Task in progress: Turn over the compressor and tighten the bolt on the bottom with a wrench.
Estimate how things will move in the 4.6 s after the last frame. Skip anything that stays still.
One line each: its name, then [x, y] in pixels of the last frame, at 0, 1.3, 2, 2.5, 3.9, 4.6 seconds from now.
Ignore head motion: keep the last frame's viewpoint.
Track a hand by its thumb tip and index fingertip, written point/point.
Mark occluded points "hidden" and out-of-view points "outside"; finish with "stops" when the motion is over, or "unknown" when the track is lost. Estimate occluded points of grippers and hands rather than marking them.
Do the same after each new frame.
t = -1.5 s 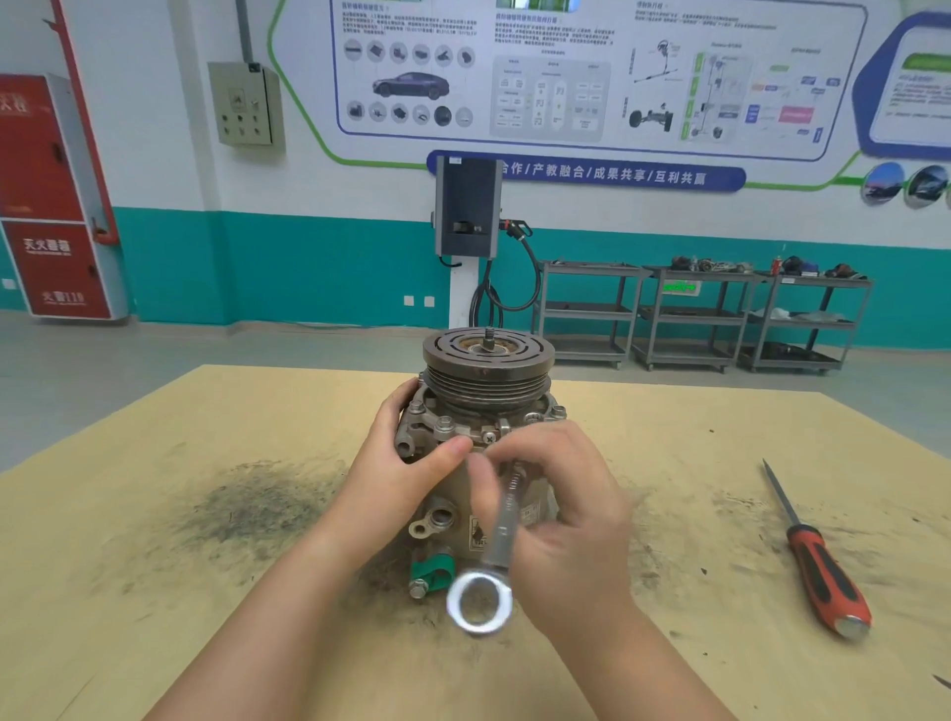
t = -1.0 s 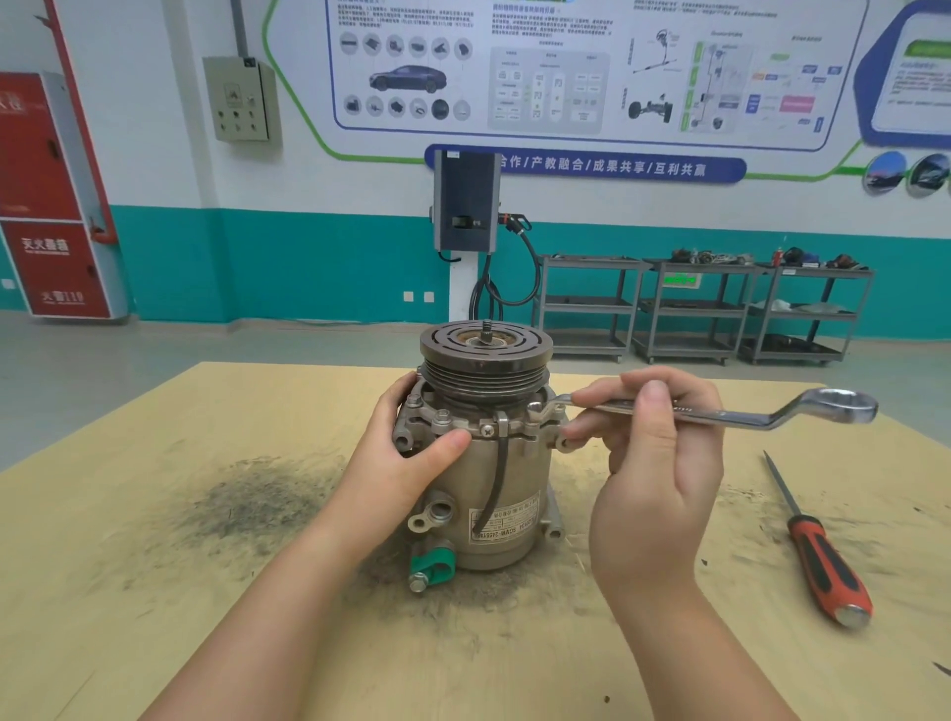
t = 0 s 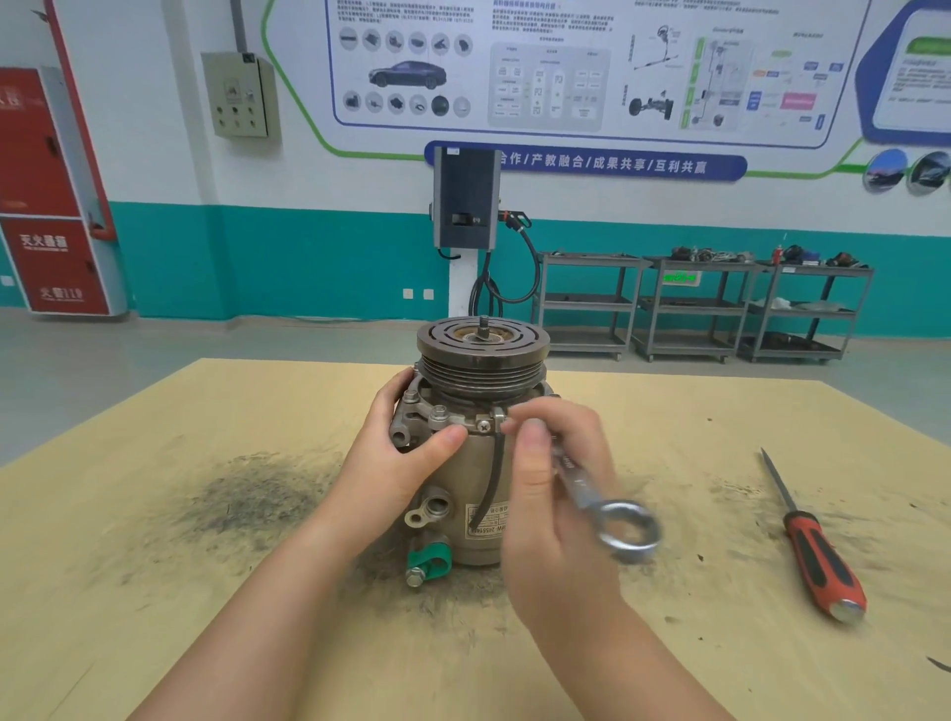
silver offset ring wrench: [572, 476] [665, 401] [679, 400] [640, 383] [636, 385] [652, 396]
left hand: [462, 433]/[421, 366] [470, 445]/[423, 364] [470, 446]/[422, 365] [472, 445]/[423, 367] [471, 443]/[422, 367] [474, 450]/[424, 378]
right hand: [531, 422]/[507, 412] [626, 391]/[631, 378] [658, 377]/[653, 370] [617, 373]/[614, 361] [615, 375]/[611, 357] [622, 388]/[618, 376]

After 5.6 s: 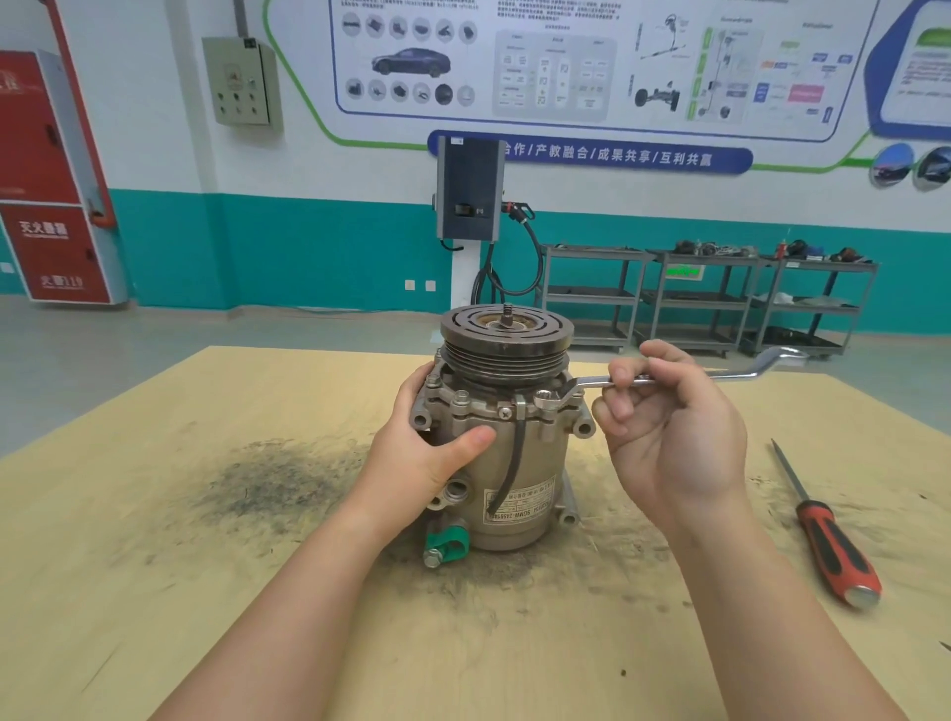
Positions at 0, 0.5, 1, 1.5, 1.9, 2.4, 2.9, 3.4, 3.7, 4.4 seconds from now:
silver offset ring wrench: [672, 379] [707, 417] [702, 400] [707, 407] [691, 382] [681, 374] [590, 454] [696, 380] [680, 376] [734, 410]
right hand: [639, 367]/[643, 348] [643, 394]/[652, 383] [655, 383]/[663, 371] [645, 361]/[646, 341] [651, 368]/[667, 351] [641, 367]/[656, 356] [540, 400]/[525, 351] [654, 361]/[664, 337] [642, 368]/[646, 345] [674, 371]/[683, 347]

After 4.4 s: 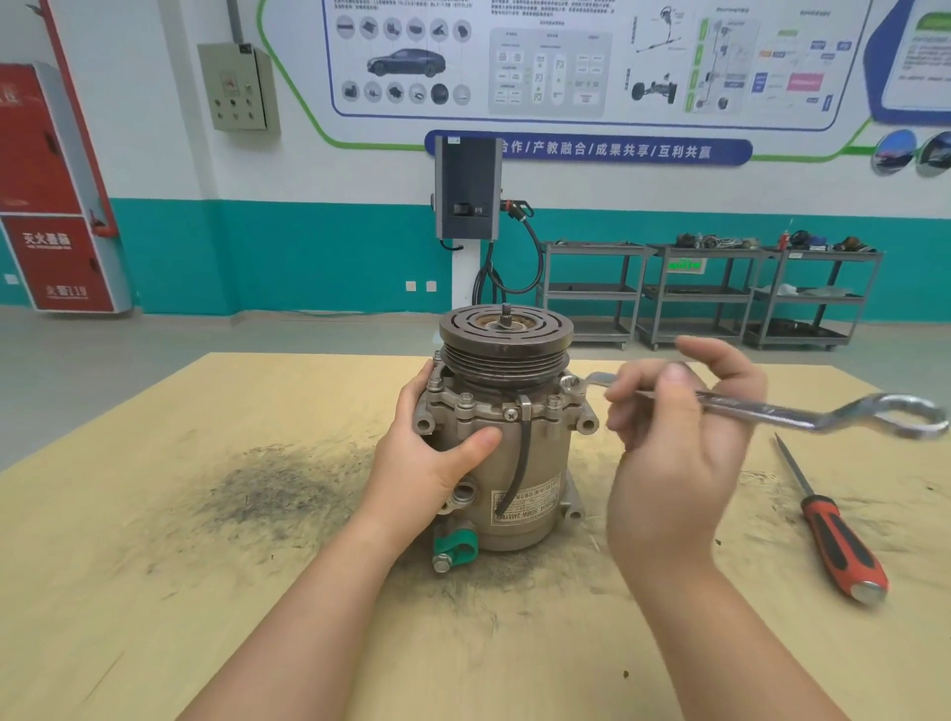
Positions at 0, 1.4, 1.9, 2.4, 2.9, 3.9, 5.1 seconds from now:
silver offset ring wrench: [728, 406] [693, 428] [687, 374] [687, 360] [677, 367] [739, 405] [683, 489]
left hand: [498, 435]/[443, 360] [501, 438]/[442, 366] [498, 438]/[442, 364] [499, 437]/[443, 364] [501, 437]/[444, 364] [507, 434]/[445, 366] [529, 427]/[432, 341]
right hand: [667, 368]/[675, 344] [632, 368]/[626, 345] [648, 365]/[650, 341] [644, 351]/[646, 333] [640, 358]/[644, 341] [689, 369]/[702, 350] [620, 436]/[584, 435]

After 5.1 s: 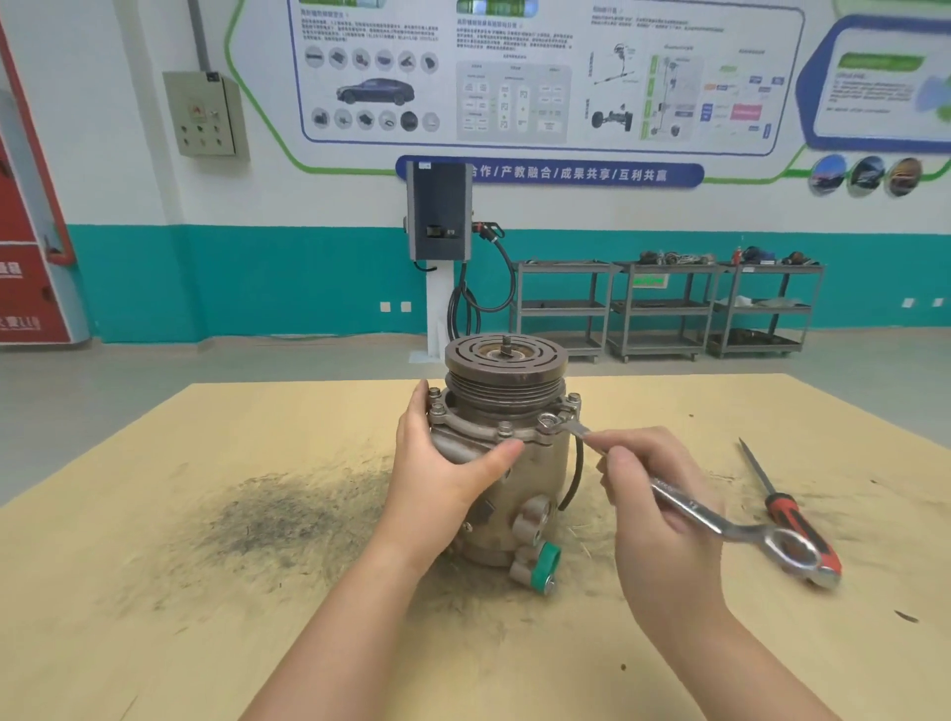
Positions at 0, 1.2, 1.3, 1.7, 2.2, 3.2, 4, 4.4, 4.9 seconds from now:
silver offset ring wrench: [666, 494] [632, 370] [622, 363] [609, 389] [488, 399] [568, 424] [610, 351] [612, 391] [557, 358]
metal compressor with pulley: [499, 458] [498, 416] [496, 409] stops
left hand: [528, 445]/[430, 368] [531, 413]/[441, 372] [525, 399]/[434, 366] [521, 393]/[437, 365] [498, 407]/[446, 388] [510, 405]/[452, 380] [510, 400]/[453, 376] [510, 402]/[454, 378] [503, 397]/[455, 382]
right hand: [609, 450]/[578, 450] [612, 354]/[609, 368] [595, 350]/[595, 350] [593, 358]/[596, 360] [493, 376]/[487, 373] [543, 389]/[539, 383] [596, 347]/[599, 334] [598, 358]/[593, 355] [527, 347]/[522, 322]

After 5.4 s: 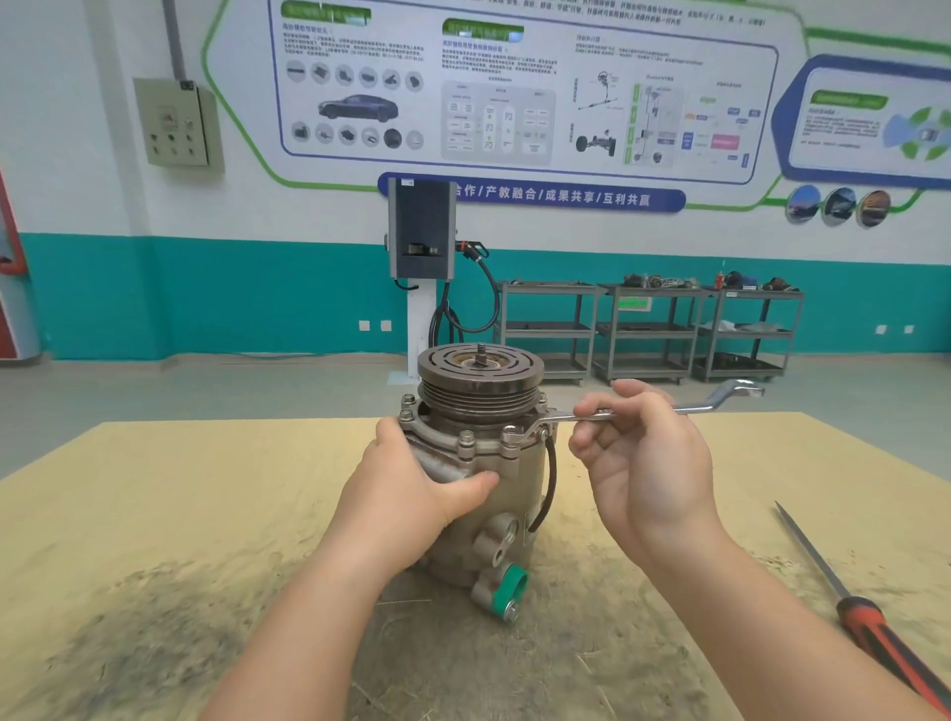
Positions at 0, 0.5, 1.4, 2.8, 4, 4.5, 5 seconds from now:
silver offset ring wrench: [636, 413] [642, 409] [542, 478] [639, 457] [625, 412] [612, 514] [630, 459]
right hand: [607, 413]/[612, 383] [601, 403]/[605, 389] [515, 434]/[509, 402] [614, 425]/[606, 415] [601, 410]/[593, 385] [545, 465]/[540, 451] [565, 395]/[561, 378]

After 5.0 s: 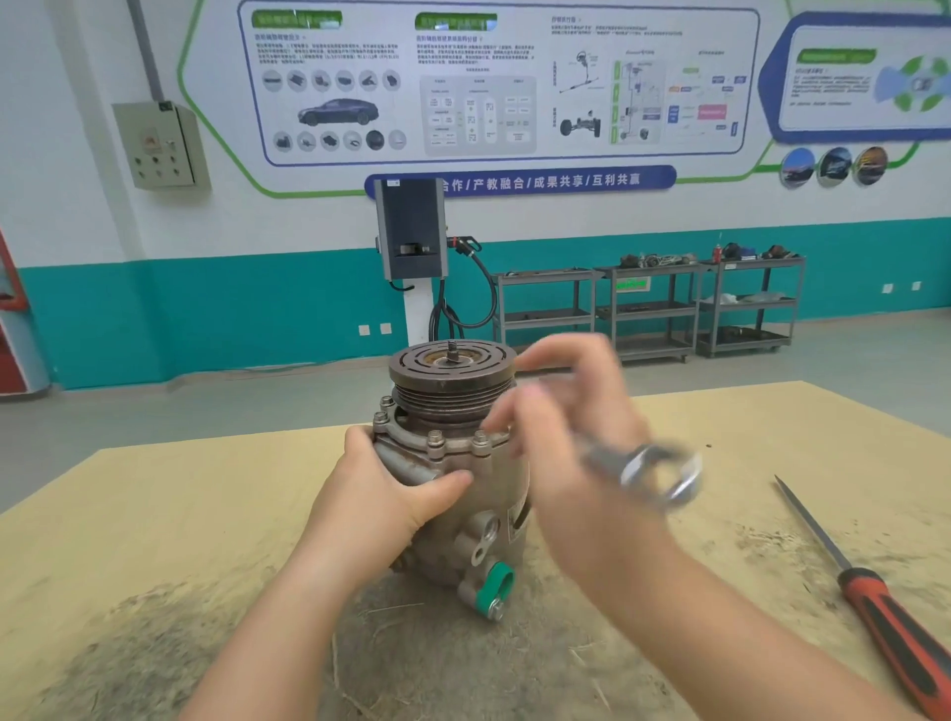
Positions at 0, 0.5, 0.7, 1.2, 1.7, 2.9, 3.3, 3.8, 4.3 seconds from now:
silver offset ring wrench: [591, 449] [603, 396] [600, 396] [593, 404] [622, 445] [596, 397] [613, 415] [464, 486] [609, 398]
left hand: [475, 466]/[401, 438] [469, 468]/[398, 433] [469, 466]/[398, 433] [469, 469]/[398, 434] [471, 468]/[396, 434] [470, 469]/[401, 441] [472, 469]/[394, 435] [428, 441]/[391, 456] [475, 466]/[399, 438]
right hand: [522, 388]/[516, 371] [554, 393]/[536, 355] [554, 396]/[535, 364] [559, 401]/[525, 361] [562, 424]/[533, 416] [558, 396]/[564, 377] [565, 412]/[570, 406] [413, 448]/[407, 436] [568, 401]/[565, 369]

